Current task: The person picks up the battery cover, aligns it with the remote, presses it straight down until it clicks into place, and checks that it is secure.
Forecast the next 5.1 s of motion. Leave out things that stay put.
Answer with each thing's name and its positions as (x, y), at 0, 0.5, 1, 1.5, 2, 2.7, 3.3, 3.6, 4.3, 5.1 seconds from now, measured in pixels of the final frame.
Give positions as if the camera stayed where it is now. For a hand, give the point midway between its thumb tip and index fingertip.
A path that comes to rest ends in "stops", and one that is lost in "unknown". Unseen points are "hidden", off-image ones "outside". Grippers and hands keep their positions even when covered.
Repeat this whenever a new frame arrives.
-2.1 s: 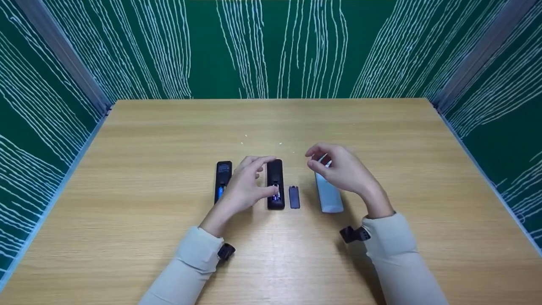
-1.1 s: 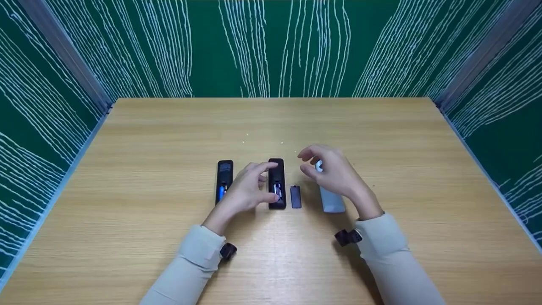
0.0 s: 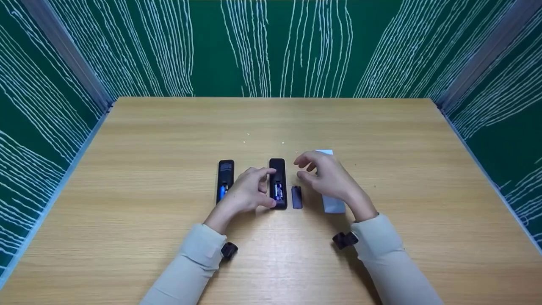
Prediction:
right hand: (307, 167) (307, 168) (306, 170) (306, 177) (307, 181) stops

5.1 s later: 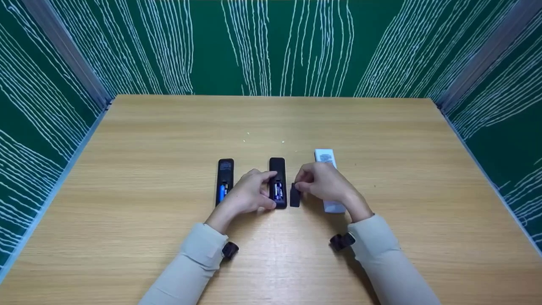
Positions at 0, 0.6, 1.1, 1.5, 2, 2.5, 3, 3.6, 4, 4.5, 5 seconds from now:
small black battery cover: (295, 196) (294, 194) (294, 191) (294, 188) (291, 181) (283, 178) (280, 182) (279, 184) stops
right hand: (307, 185) (307, 182) (307, 178) (307, 175) (304, 169) (296, 166) (294, 170) (293, 172) (292, 173) stops

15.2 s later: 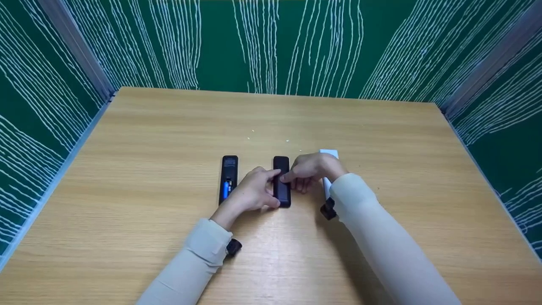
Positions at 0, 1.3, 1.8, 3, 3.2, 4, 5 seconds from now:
right hand: (298, 184) (299, 183) (299, 185) (300, 193) (300, 194) (299, 196) (300, 185)

